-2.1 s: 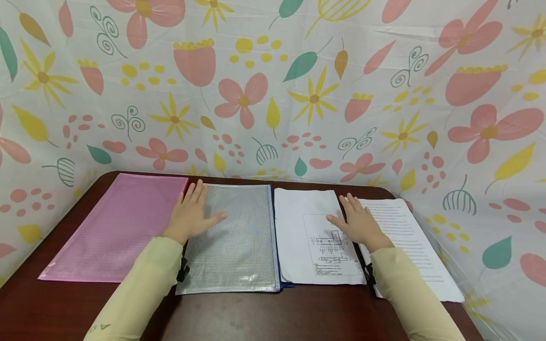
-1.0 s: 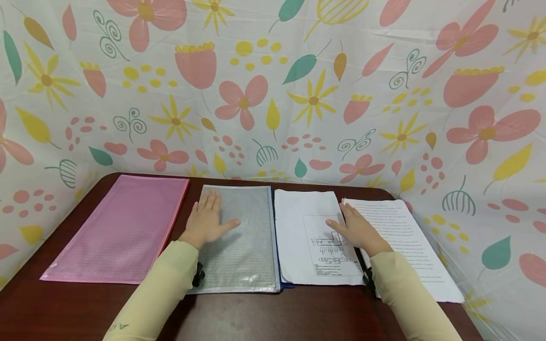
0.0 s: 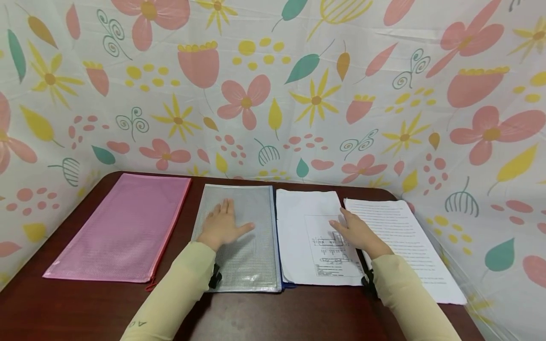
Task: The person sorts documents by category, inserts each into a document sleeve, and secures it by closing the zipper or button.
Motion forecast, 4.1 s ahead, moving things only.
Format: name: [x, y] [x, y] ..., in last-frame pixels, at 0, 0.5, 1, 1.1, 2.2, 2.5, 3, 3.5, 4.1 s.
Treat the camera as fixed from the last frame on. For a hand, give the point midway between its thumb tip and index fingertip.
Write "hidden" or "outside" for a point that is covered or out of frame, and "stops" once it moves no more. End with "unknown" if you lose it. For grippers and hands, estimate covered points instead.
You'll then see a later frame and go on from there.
clear mesh document sleeve with blue zipper: [237, 239] [237, 239] [233, 233] [231, 233] stops
white document with technical diagram: [316, 236] [316, 236] [316, 236] [315, 236] [313, 230] [315, 223] [317, 213] stops
left hand: [251, 211] [262, 221] [272, 235] [273, 235] [277, 248] [272, 247] [273, 237] [273, 243] [275, 250]
right hand: [345, 215] [346, 221] [349, 228] [350, 227] [353, 228] [357, 221] [360, 217] [358, 215] [353, 216]

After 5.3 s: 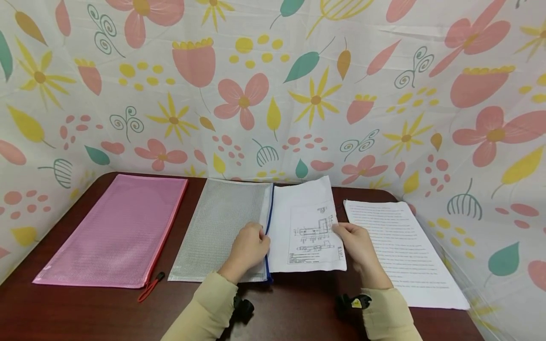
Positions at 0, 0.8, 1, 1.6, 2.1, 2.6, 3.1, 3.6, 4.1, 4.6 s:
white document with technical diagram: [305, 227] [300, 226] [296, 226] [293, 225] [288, 225] [279, 225] [277, 225] [276, 227] [276, 224] [272, 225]
right hand: [341, 225] [340, 228] [337, 228] [334, 226] [329, 225] [325, 226] [325, 226] [322, 220] [322, 217] [317, 217]

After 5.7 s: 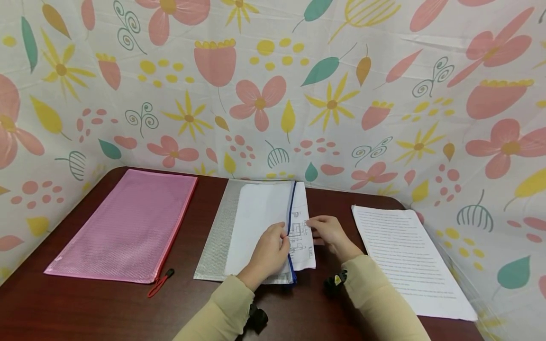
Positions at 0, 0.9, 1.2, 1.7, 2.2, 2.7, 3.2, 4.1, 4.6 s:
white document with technical diagram: [272, 226] [263, 228] [258, 228] [254, 228] [252, 233] stops
left hand: [296, 240] [295, 238] [295, 237] [294, 237] [294, 236] [297, 239] [302, 259] unknown
right hand: [315, 221] [305, 221] [302, 220] [297, 222] [305, 222] [298, 270] [306, 285] stops

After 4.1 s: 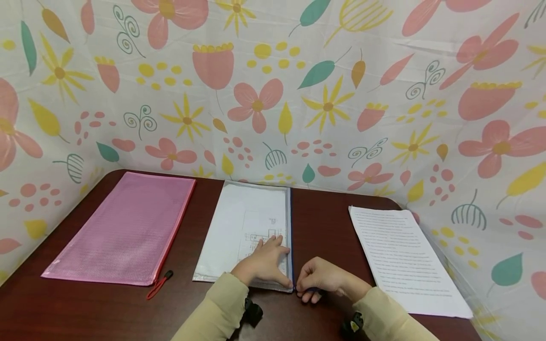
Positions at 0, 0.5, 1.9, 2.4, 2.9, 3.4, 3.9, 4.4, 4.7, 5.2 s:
clear mesh document sleeve with blue zipper: [250, 234] [250, 234] [250, 234] [249, 234] [249, 234] [250, 234] [250, 234] [253, 236] [255, 238] [260, 241]
right hand: [307, 291] [307, 288] [305, 266] [304, 257] [303, 250] [302, 243] [301, 237] [304, 234] [307, 231] [311, 228]

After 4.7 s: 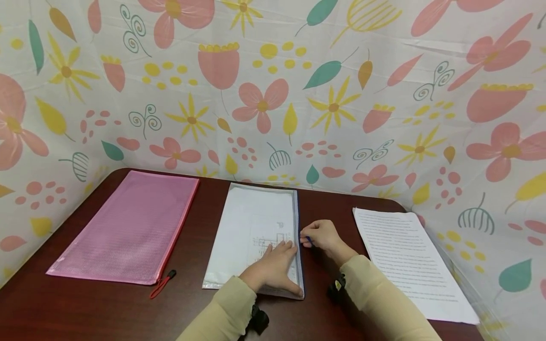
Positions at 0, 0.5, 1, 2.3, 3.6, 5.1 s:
right hand: [310, 233] [314, 229] [315, 226] [315, 209] [315, 193] [330, 214]

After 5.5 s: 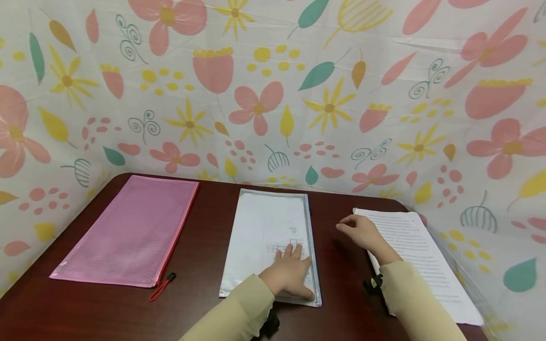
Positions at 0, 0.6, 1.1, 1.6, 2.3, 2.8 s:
clear mesh document sleeve with blue zipper: [272, 244] [285, 245] [296, 246] [307, 246] stops
white document with technical diagram: [271, 244] [284, 244] [295, 246] [306, 246] stops
left hand: [322, 277] [337, 279] [348, 281] [358, 279] [315, 247] [269, 231]
right hand: [348, 224] [390, 242] [413, 250] [427, 256] [436, 262] [435, 265]

